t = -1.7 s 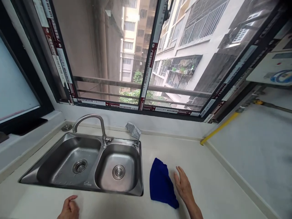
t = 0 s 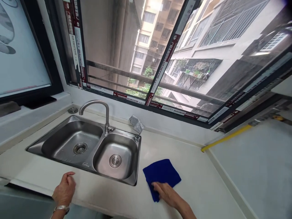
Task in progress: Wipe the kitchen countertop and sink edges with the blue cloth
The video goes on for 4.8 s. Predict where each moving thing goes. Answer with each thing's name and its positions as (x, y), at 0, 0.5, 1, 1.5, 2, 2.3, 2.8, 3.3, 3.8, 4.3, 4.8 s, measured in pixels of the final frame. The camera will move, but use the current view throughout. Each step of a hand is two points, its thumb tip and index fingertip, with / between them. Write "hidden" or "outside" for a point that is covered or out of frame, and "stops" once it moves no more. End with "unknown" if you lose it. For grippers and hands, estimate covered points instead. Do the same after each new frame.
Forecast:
blue cloth: (162, 176) (160, 178) (157, 183) (150, 158) (150, 142) (151, 143) (150, 175) (159, 199) (148, 170) (148, 147) (150, 148)
left hand: (68, 177)/(72, 175) (68, 177)/(71, 175) (68, 177)/(71, 177) (68, 176)/(69, 179) (65, 179)/(68, 180) (66, 178)/(68, 180) (67, 179)/(71, 177) (68, 180)/(72, 178) (68, 180)/(70, 180) stops
right hand: (154, 184)/(151, 187) (159, 169)/(164, 163) (153, 181)/(155, 169) (147, 154)/(148, 146) (147, 139)/(150, 135) (147, 141)/(149, 136) (148, 169)/(146, 160) (158, 209)/(153, 191) (145, 165)/(142, 154) (144, 142)/(143, 136) (147, 144)/(148, 138)

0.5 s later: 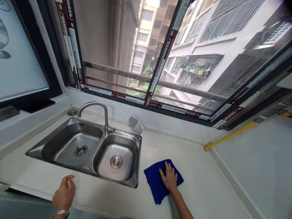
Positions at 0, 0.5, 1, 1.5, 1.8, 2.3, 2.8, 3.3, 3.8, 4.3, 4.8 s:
blue cloth: (162, 180) (159, 185) (152, 159) (152, 143) (152, 144) (152, 176) (161, 202) (149, 172) (149, 147) (151, 148) (159, 172)
left hand: (69, 180)/(72, 179) (68, 180)/(71, 180) (68, 180)/(69, 182) (65, 182)/(68, 184) (66, 182)/(68, 183) (68, 182)/(72, 181) (69, 183)/(73, 181) (68, 183)/(71, 183) (67, 183)/(69, 185) (67, 182)/(69, 184) (67, 183)/(71, 182)
right hand: (161, 170)/(166, 164) (155, 183)/(157, 171) (149, 154)/(149, 147) (148, 139)/(151, 135) (148, 141)/(150, 136) (149, 171)/(147, 161) (161, 212)/(155, 193) (146, 166)/(143, 155) (145, 143)/(144, 137) (148, 144)/(149, 138) (157, 167)/(157, 158)

